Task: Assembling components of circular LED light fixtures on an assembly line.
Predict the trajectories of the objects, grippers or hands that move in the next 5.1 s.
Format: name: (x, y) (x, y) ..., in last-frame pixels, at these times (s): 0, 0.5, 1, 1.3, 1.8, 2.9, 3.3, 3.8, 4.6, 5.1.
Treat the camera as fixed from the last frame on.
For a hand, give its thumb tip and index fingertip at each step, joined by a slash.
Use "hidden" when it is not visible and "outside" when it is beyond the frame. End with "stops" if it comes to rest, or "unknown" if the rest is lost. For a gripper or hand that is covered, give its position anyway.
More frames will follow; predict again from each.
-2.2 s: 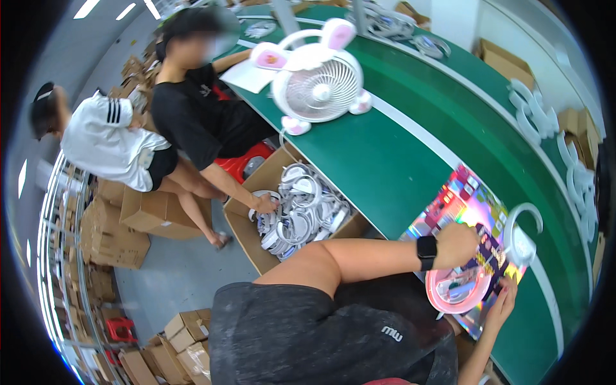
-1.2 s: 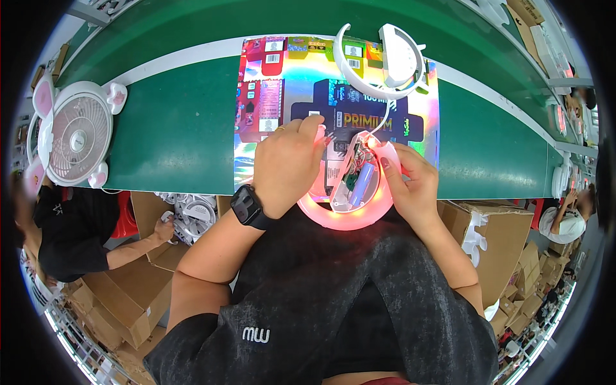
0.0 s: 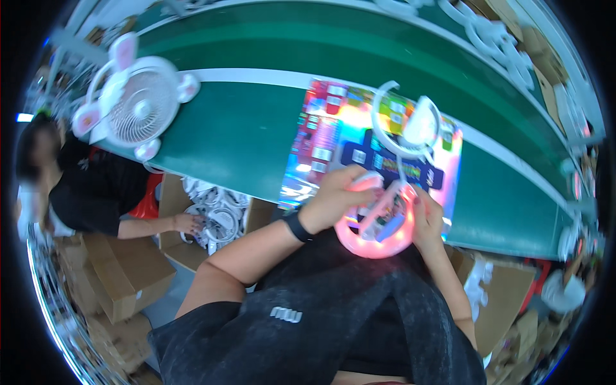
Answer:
pink glowing LED ring lamp body: (376, 218) (370, 223) (368, 203) (355, 183) (368, 171) (364, 214) (364, 216) (363, 216) (437, 66) (505, 76)
white G-shaped lamp cover with display: (409, 123) (409, 123) (409, 123) (409, 123) (409, 123) (409, 123) (409, 123) (409, 123) (475, 90) (536, 128)
left hand: (376, 193)/(374, 185) (392, 184)/(365, 185) (361, 186)/(358, 183) (355, 161)/(354, 155) (370, 176)/(358, 149) (363, 167)/(375, 168) (384, 198)/(377, 174) (388, 202)/(367, 188) (336, 161)/(335, 145) (344, 174)/(344, 156)
right hand: (415, 196)/(408, 186) (418, 185)/(409, 180) (424, 183)/(410, 181) (417, 158)/(408, 152) (424, 171)/(418, 157) (403, 219)/(407, 182) (399, 220)/(403, 180) (398, 221)/(400, 181) (411, 92)/(408, 92) (339, 147)/(339, 135)

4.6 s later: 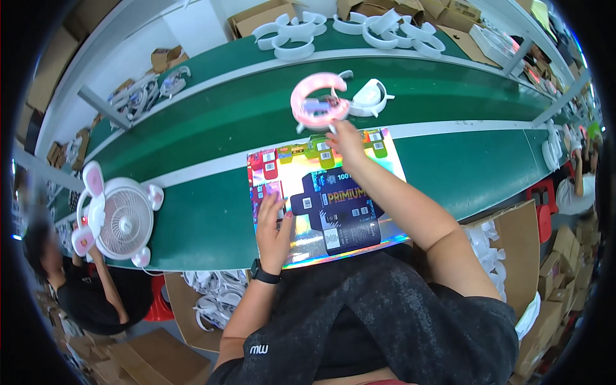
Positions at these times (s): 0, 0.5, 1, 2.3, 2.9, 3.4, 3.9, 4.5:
pink glowing LED ring lamp body: (320, 101) (361, 79) stops
white G-shaped lamp cover with display: (366, 97) (471, 95) stops
left hand: (289, 214)/(283, 202) (301, 221)/(294, 207) (296, 220)/(290, 204) (299, 217)/(291, 215) (309, 217)/(297, 211) (300, 187)/(281, 169) (313, 146)/(301, 133) (311, 148)/(300, 136)
right hand: (327, 125)/(327, 125) (287, 201)/(284, 192) (282, 204)/(280, 196) (288, 202)/(286, 193) (294, 200)/(291, 189) (303, 179)/(295, 170) (410, 194)/(410, 176) (408, 219)/(411, 209)

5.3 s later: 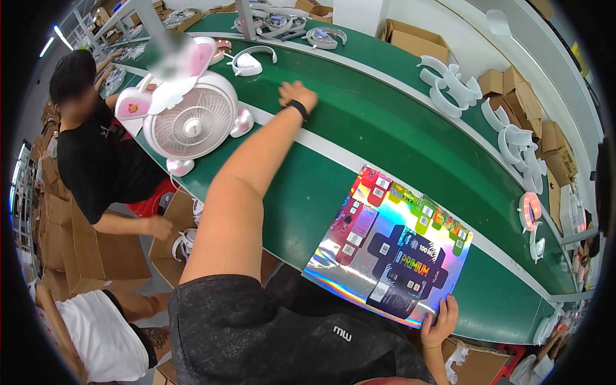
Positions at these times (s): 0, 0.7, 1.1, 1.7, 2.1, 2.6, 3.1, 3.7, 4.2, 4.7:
LED ring lamp body with battery: (219, 50) (219, 50) (361, 96) (374, 114) (415, 147) (367, 264) (376, 261) stops
white G-shaped lamp cover with display: (251, 62) (318, 77) (412, 125) (439, 168) (469, 169) (444, 263) stops
left hand: (307, 93)/(298, 84) (336, 99)/(324, 84) (403, 128)/(397, 128) (356, 133)/(351, 122) (388, 150)/(385, 139) (346, 294)/(349, 276) (382, 282)/(386, 277) (384, 269)/(381, 267) (390, 270)/(392, 265) (385, 267)/(393, 261)
right hand: (429, 314)/(443, 300) (427, 319)/(442, 304) (446, 290)/(454, 276) (388, 156)/(407, 139) (443, 184)/(460, 162) (423, 302)/(428, 283) (393, 282)/(400, 268) (390, 281)/(397, 269) stops

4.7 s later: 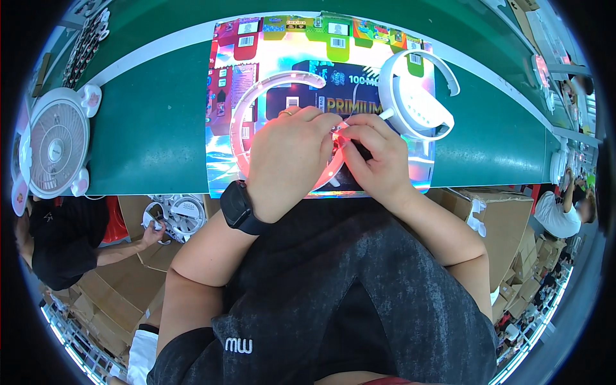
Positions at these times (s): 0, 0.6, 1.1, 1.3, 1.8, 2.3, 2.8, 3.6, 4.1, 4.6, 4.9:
LED ring lamp body with battery: (289, 134) (284, 132) (288, 132) (287, 129) (295, 113) (304, 122) (304, 122) (304, 122) (326, 135) (340, 169) (349, 165)
translucent white C-shaped diffuser: hidden hidden hidden hidden outside outside outside (321, 143) (303, 137) (331, 177) (351, 169)
left hand: (324, 133)/(333, 119) (323, 126)/(327, 116) (322, 128)/(327, 116) (325, 127)/(328, 117) (339, 109)/(339, 95) (250, 35)/(252, 25) (291, 34)/(304, 31) (296, 23)/(309, 22) (323, 31)/(332, 49) (348, 119)/(324, 114) (348, 123)/(335, 97)
right hand: (345, 143)/(345, 133) (343, 149)/(345, 136) (340, 153)/(339, 134) (342, 149)/(342, 132) outside outside outside (365, 196)/(341, 178) (343, 183)/(318, 163) (389, 207)/(407, 176) (383, 165)/(389, 147)

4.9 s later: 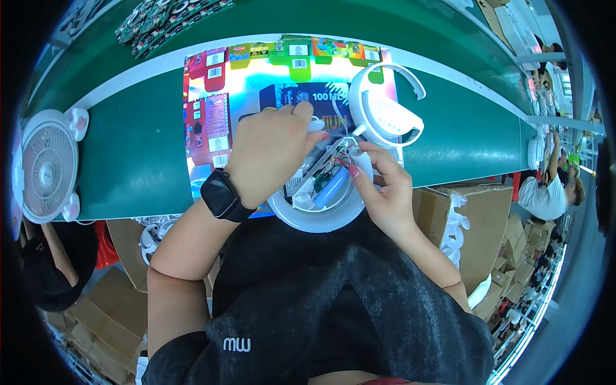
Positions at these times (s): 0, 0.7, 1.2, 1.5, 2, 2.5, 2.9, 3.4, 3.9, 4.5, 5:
LED ring lamp body with battery: (320, 177) (319, 179) (320, 169) (325, 176) (318, 180) (318, 180) (318, 180) (318, 180) (309, 160) (303, 155) (312, 162)
white G-shaped lamp cover with display: (387, 106) (387, 106) (387, 106) (387, 106) (386, 98) (374, 103) (314, 134) (333, 138) (426, 123) (433, 129) (432, 128)
translucent white C-shaped diffuser: (320, 180) (319, 182) (321, 172) (325, 177) (316, 173) (316, 173) (316, 173) (316, 173) (308, 156) (300, 151) (311, 157)
left hand: (317, 139)/(304, 116) (304, 141)/(299, 119) (319, 167)/(320, 125) (323, 162)/(335, 119) (302, 108)/(301, 67) (278, 94)/(286, 76) (277, 118)/(282, 96) (273, 104)/(300, 86) (276, 125)/(262, 116) (257, 119)/(246, 100) (277, 145)/(246, 102)
right hand: (353, 174)/(357, 156) (356, 162)/(359, 140) (299, 223)/(314, 164) (310, 216)/(339, 150) (378, 143)/(406, 105) (374, 154)/(404, 113) (351, 165)/(364, 123) (364, 150)/(367, 121) (418, 136)/(390, 116) (429, 148)/(399, 123) (425, 160)/(393, 123)

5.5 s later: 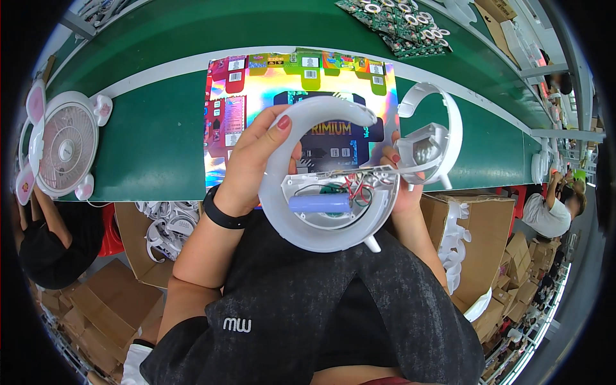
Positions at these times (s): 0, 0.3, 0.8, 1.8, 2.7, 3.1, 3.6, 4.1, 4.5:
LED ring lamp body with battery: (327, 177) (328, 174) (300, 149) (290, 140) (118, 189) (76, 234) (57, 191) (56, 187) (44, 209)
white G-shaped lamp cover with display: (428, 137) (430, 133) (421, 128) (292, 152) (134, 189) (77, 222) (60, 181) (56, 181) (44, 203)
translucent white C-shaped diffuser: (325, 175) (326, 172) (300, 147) (289, 140) (120, 188) (76, 233) (57, 191) (57, 189) (45, 210)
left hand: (284, 114)/(299, 111) (290, 117)/(300, 117) (271, 113)/(255, 98) (252, 136)/(252, 112) (116, 198)/(113, 182) (85, 243)/(85, 235) (54, 194)/(60, 183) (55, 205)/(65, 199) (88, 211)/(85, 209)
right hand: (423, 155)/(396, 134) (422, 159)/(393, 132) (409, 145)/(375, 125) (351, 148)/(349, 114) (346, 136)/(338, 126) (346, 138)/(340, 129) (340, 145)/(337, 136) (337, 151)/(335, 142) (330, 154)/(331, 144)

